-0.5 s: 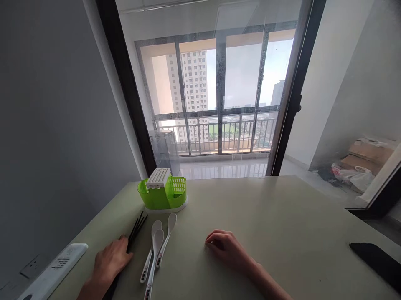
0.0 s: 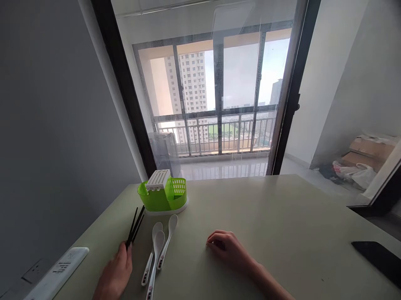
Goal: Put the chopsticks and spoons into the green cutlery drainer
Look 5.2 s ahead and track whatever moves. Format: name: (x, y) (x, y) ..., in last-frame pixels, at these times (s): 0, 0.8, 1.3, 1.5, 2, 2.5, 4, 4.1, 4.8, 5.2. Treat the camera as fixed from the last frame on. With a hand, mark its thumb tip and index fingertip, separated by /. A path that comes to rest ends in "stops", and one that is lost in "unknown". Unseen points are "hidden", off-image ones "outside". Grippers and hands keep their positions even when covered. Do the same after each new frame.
bundle of black chopsticks: (159, 252) (214, 246) (217, 249) (217, 252) stops
three white spoons: (157, 248) (157, 248) (157, 248) (157, 248) (157, 248) (159, 244) (189, 233) (197, 230) (239, 239) (242, 243)
right hand: (209, 244)/(207, 249) (224, 225)/(222, 211) (227, 232)/(219, 214) (228, 230)/(221, 213) (228, 229)/(220, 213) (228, 228)/(222, 213) (225, 220)/(222, 213) (228, 215)/(225, 211) (238, 204)/(235, 204) (236, 208)/(233, 208)

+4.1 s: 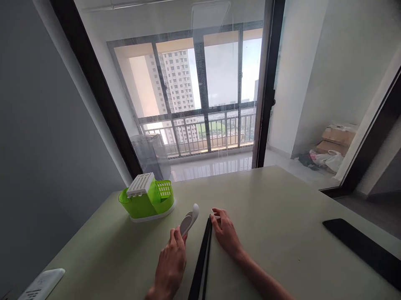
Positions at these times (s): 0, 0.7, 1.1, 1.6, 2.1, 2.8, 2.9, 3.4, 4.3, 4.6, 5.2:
three white spoons: (183, 234) (226, 237) (228, 241) (236, 250) stops
green cutlery drainer: (147, 200) (147, 200) (147, 200) (147, 200) (147, 200) (167, 196) (176, 194) (210, 189) (214, 192) stops
left hand: (178, 240)/(180, 230) (223, 249)/(222, 228) (230, 251)/(224, 232) (244, 263)/(231, 245) (174, 198)/(169, 187) (178, 193)/(175, 181) (187, 192)/(186, 180) (217, 191)/(220, 177) (177, 218)/(177, 226) (181, 225)/(181, 233) (190, 230)/(191, 233)
right hand: (214, 214)/(211, 211) (224, 202)/(221, 203) (222, 207)/(220, 206) (222, 207)/(220, 209) (232, 200)/(231, 201) (236, 204)/(238, 199) (237, 205)/(238, 199) (234, 201)/(234, 201) (242, 204)/(240, 205) (246, 208)/(241, 208) (248, 211)/(244, 211)

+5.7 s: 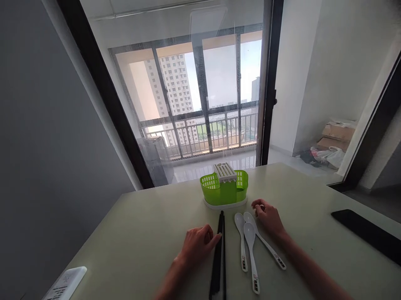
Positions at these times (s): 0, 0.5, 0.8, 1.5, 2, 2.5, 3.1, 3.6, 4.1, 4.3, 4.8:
pair of black chopsticks: hidden hidden hidden hidden hidden (213, 256) (213, 243) (201, 234) (207, 215) stops
left hand: (218, 236)/(211, 242) (217, 248)/(211, 252) (215, 247)/(211, 252) (215, 251)/(212, 256) (216, 254)/(212, 257) (215, 253)/(211, 256) (217, 237)/(210, 244) (204, 226)/(201, 240) (205, 225)/(213, 230) (210, 226)/(216, 225) (212, 226)/(215, 226)
right hand: (256, 207)/(252, 208) (256, 206)/(252, 208) (256, 207)/(252, 209) (256, 208)/(252, 209) (255, 208)/(252, 210) (255, 208)/(252, 211) (243, 217)/(242, 221) (219, 215)/(216, 218) (205, 202)/(210, 210) (202, 208)/(212, 217) (203, 208)/(210, 216)

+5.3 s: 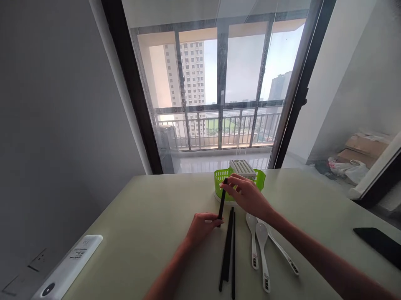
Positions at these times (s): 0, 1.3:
pair of black chopsticks: (222, 203) (228, 168)
left hand: (224, 220)/(225, 221) (218, 214)/(220, 225)
right hand: (222, 183)/(225, 192) (226, 154)/(227, 152)

